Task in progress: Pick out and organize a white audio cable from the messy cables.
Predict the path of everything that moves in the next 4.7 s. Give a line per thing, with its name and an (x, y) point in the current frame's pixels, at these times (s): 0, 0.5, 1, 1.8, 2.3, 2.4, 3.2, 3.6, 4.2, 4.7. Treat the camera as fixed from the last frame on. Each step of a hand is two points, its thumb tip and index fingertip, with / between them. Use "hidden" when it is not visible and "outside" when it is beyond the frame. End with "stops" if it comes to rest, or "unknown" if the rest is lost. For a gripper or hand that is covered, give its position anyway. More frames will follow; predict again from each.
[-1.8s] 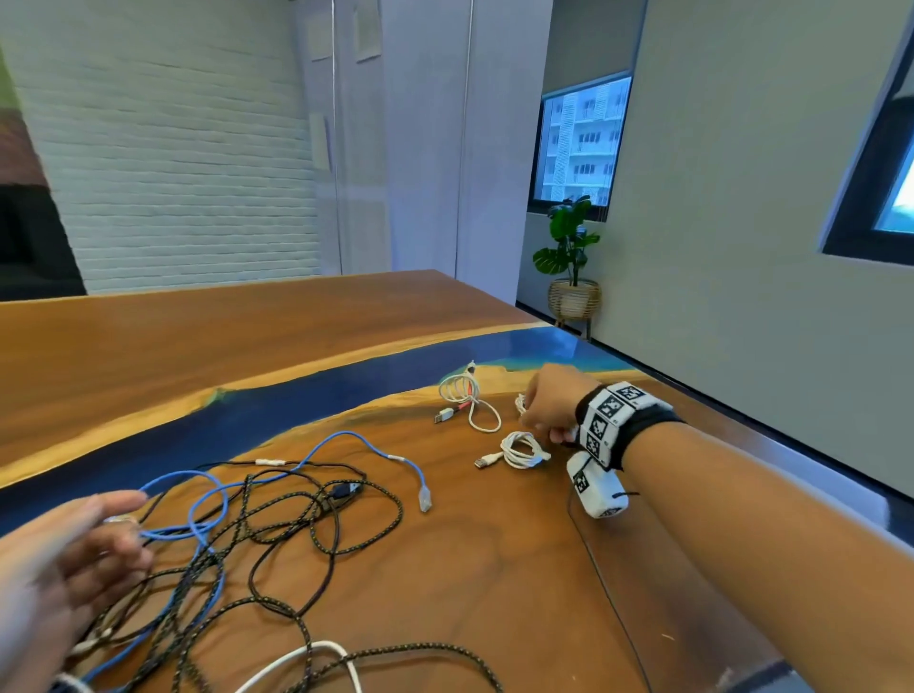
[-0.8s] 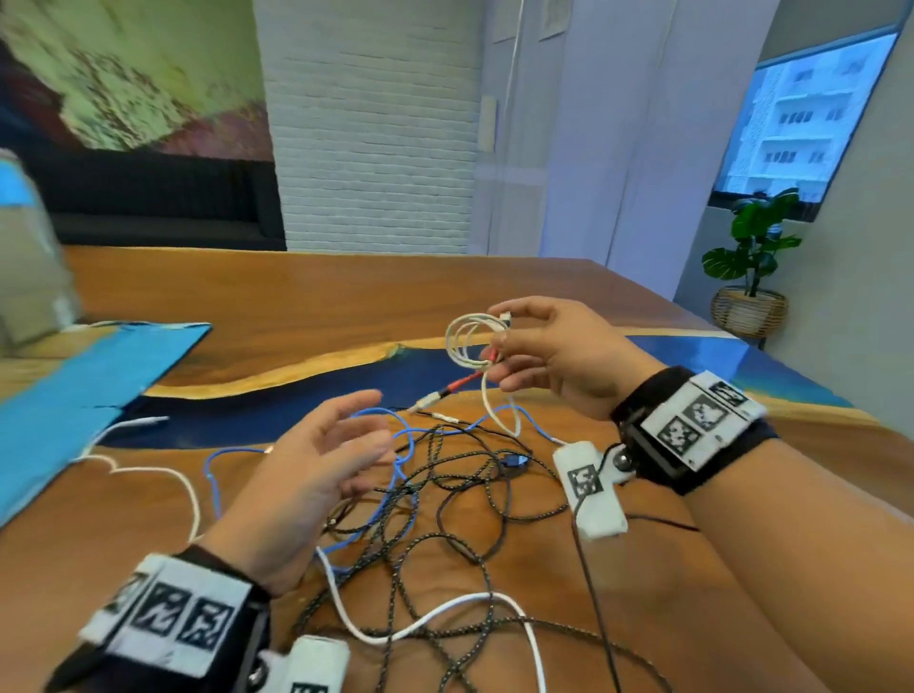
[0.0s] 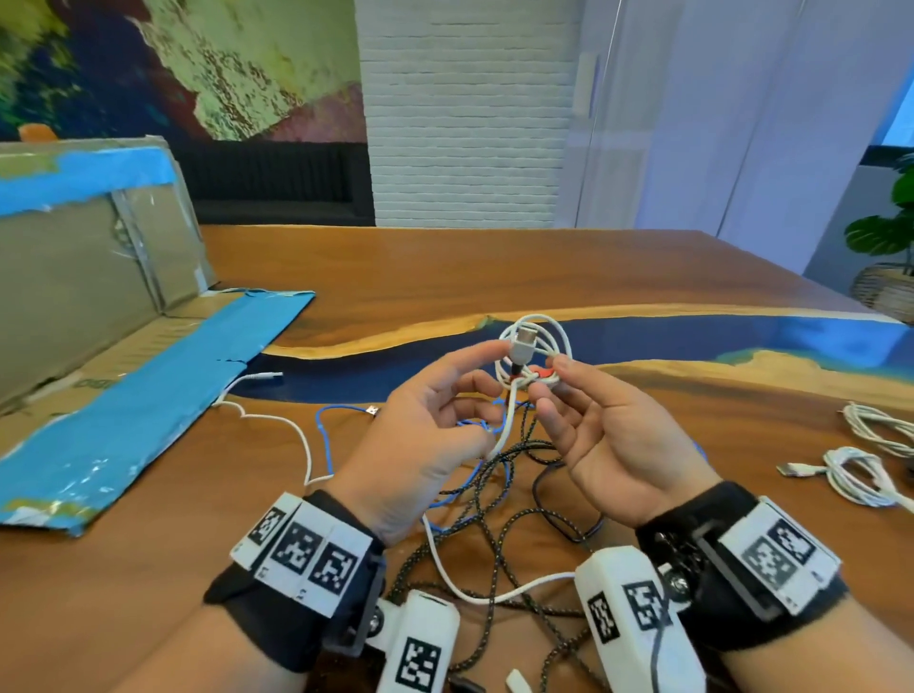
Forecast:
white coiled cable with red band: (531, 357) (508, 376) (500, 390) (477, 426) (503, 396) (506, 397) (474, 429) (497, 415) (502, 417) (496, 425)
left hand: (500, 445)/(513, 351) (497, 390)/(492, 363) (488, 385)/(477, 394) (485, 383)/(477, 385) (458, 369)/(482, 370) (456, 370)/(481, 373) (459, 372)/(466, 377) (474, 394)/(505, 405) (483, 380)/(492, 389) (483, 403)/(500, 386)
right hand: (556, 357)/(538, 356) (528, 382)/(520, 369) (519, 396)/(504, 378) (467, 436)/(454, 415) (515, 398)/(489, 396) (519, 397)/(494, 392) (496, 411)/(471, 422) (517, 388)/(508, 405) (516, 391)/(486, 400) (501, 404)/(476, 410)

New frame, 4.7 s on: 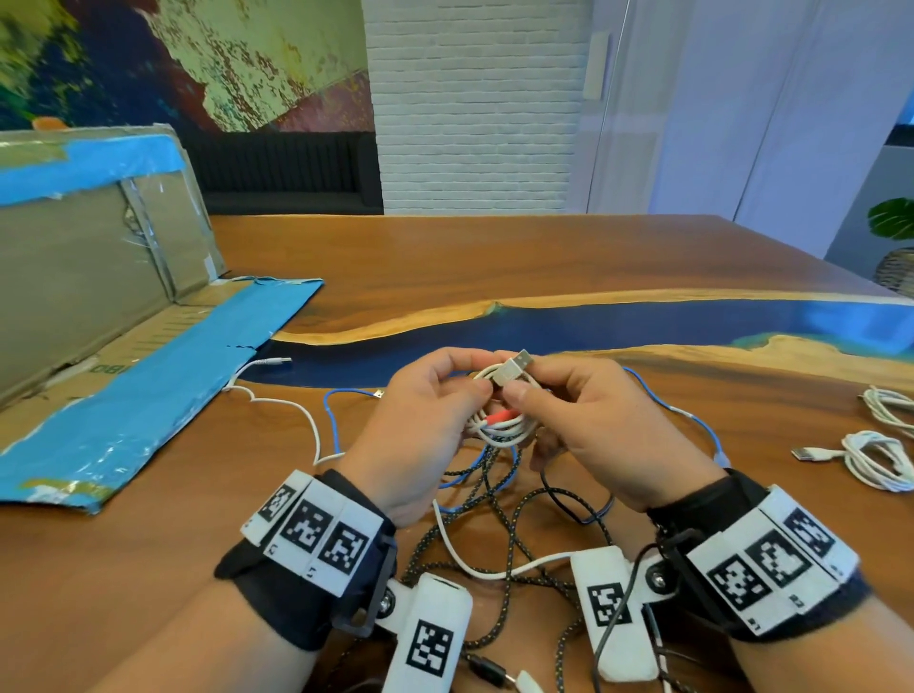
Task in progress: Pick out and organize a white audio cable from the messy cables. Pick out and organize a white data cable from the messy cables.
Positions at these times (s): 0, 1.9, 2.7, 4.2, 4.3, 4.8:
white coiled cable with red band: (503, 407) (814, 388) stops
white USB data cable: (471, 573) (471, 573) (491, 484) (485, 247) (529, 256) (551, 302)
black braided cable: (503, 529) (503, 529) (514, 548) (472, 532) stops
left hand: (489, 383)/(507, 366) (462, 390)/(484, 389) (464, 366)/(479, 374) (437, 314)/(481, 311) (495, 359)/(521, 355) (424, 330)/(458, 345)
right hand: (507, 384)/(482, 390) (863, 348)/(867, 350) (536, 486)/(536, 496) (534, 341)/(539, 356) (557, 312)/(562, 325) (603, 304)/(600, 323)

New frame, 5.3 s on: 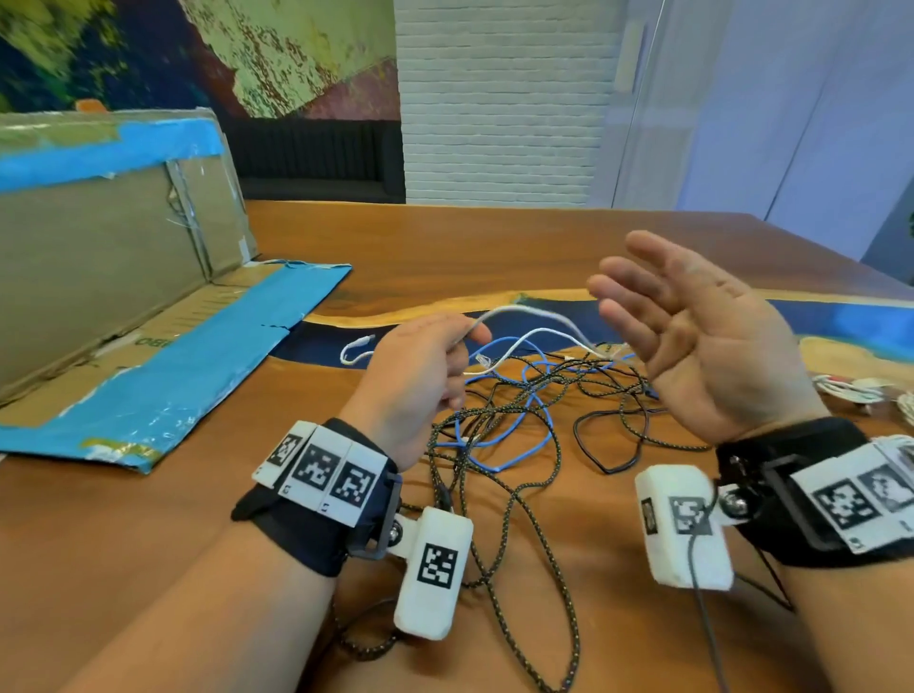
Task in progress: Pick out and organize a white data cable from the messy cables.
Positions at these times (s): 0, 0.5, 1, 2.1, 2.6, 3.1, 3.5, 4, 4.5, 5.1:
white USB data cable: (550, 316) (571, 356) (505, 360) (494, 343) (534, 372) (503, 338) (534, 374) (515, 332) (500, 309) (527, 360)
left hand: (453, 325)/(484, 342) (528, 358)/(531, 398) (481, 315)/(497, 283) (491, 314)/(514, 284) (519, 351)/(561, 393) (507, 327)/(520, 294) (526, 356)/(548, 416) (479, 305)/(523, 330) (456, 278)/(508, 290) (513, 338)/(524, 393)
right hand: (674, 259)/(633, 245) (596, 371)/(580, 356) (536, 401)/(505, 410) (516, 410)/(490, 429) (572, 336)/(575, 351) (521, 416)/(511, 433) (551, 356)/(561, 376) (553, 348)/(536, 371) (552, 343)/(526, 346) (544, 364)/(528, 387)

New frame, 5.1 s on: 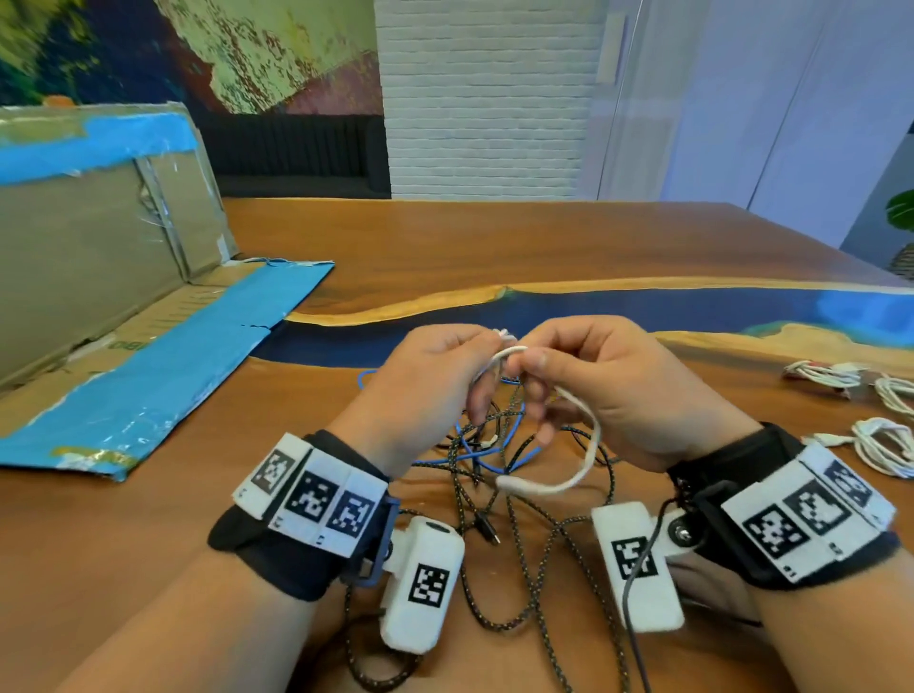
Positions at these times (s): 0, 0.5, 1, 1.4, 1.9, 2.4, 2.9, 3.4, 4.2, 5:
white USB data cable: (507, 353) (528, 387) (509, 367) (502, 352) (503, 353) (504, 351) (502, 361) (500, 368) (483, 353) (495, 334)
left hand: (493, 331)/(504, 387) (504, 335)/(493, 395) (485, 322)/(484, 388) (480, 320)/(480, 381) (480, 320)/(484, 376) (474, 319)/(487, 370) (477, 319)/(491, 367) (472, 312)/(483, 366) (452, 309)/(461, 358) (455, 294)/(481, 346)
right hand: (522, 357)/(507, 381) (531, 349)/(514, 343) (524, 358)/(492, 347) (503, 360)/(498, 342) (509, 373)/(503, 338) (516, 357)/(527, 345) (512, 354)/(519, 316) (526, 344)/(514, 309) (536, 324)/(516, 345) (509, 346)/(498, 332)

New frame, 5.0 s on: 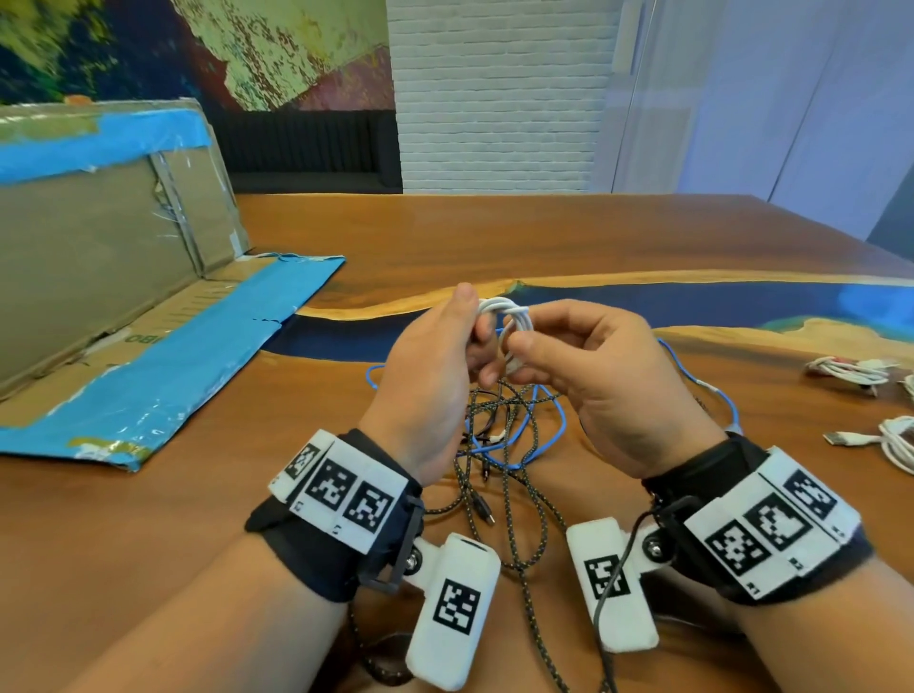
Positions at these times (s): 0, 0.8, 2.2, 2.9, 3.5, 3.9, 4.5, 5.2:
white USB data cable: (504, 327) (516, 328) (495, 323) (517, 318) (512, 313) (543, 346) (531, 342) (541, 310)
left hand: (464, 287)/(489, 339) (484, 292)/(505, 345) (461, 287)/(491, 325) (506, 311)/(529, 312) (490, 306)/(505, 317) (512, 338)/(524, 359) (494, 321)/(521, 340) (503, 324)/(511, 306)
right hand: (519, 339)/(507, 325) (525, 343)/(542, 312) (504, 356)/(493, 324) (530, 339)/(520, 320) (538, 328)/(527, 292) (553, 338)/(552, 325) (538, 342)/(549, 326) (556, 318)/(549, 309)

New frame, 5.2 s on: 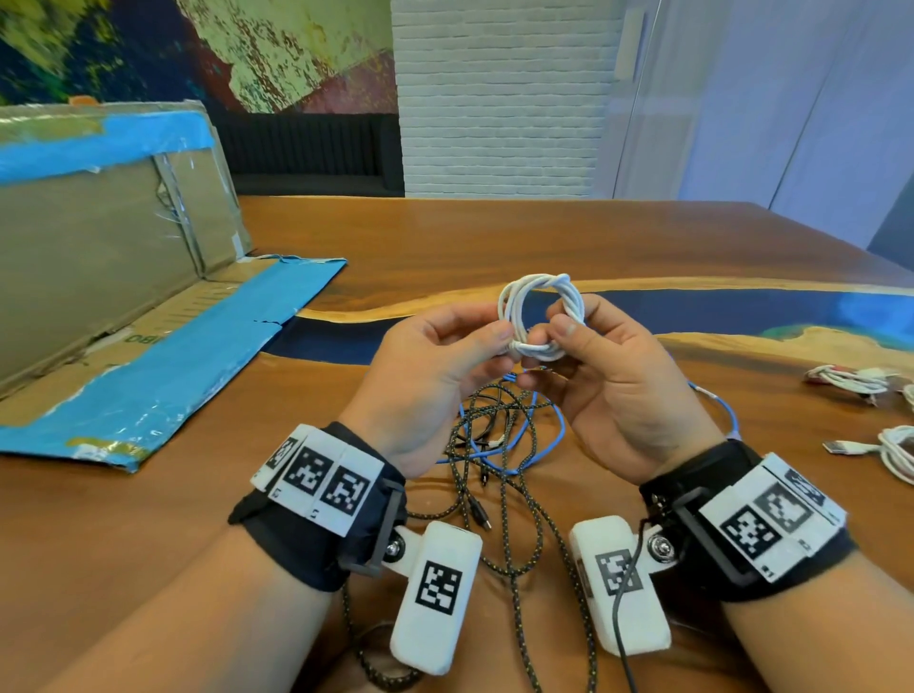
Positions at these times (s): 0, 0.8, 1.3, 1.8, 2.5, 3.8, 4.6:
white USB data cable: (541, 316) (532, 317) (527, 325) (520, 333) (529, 328) (508, 331) (523, 348)
left hand: (504, 329)/(512, 311) (487, 329)/(493, 318) (479, 331)/(497, 309) (481, 327)/(474, 318) (513, 349)/(514, 331) (501, 339)/(498, 301) (517, 343)/(515, 309)
right hand: (557, 323)/(550, 315) (550, 328)/(532, 321) (543, 338)/(517, 322) (532, 353)/(508, 336) (534, 350)/(520, 335) (527, 344)/(528, 325) (533, 339)/(538, 289)

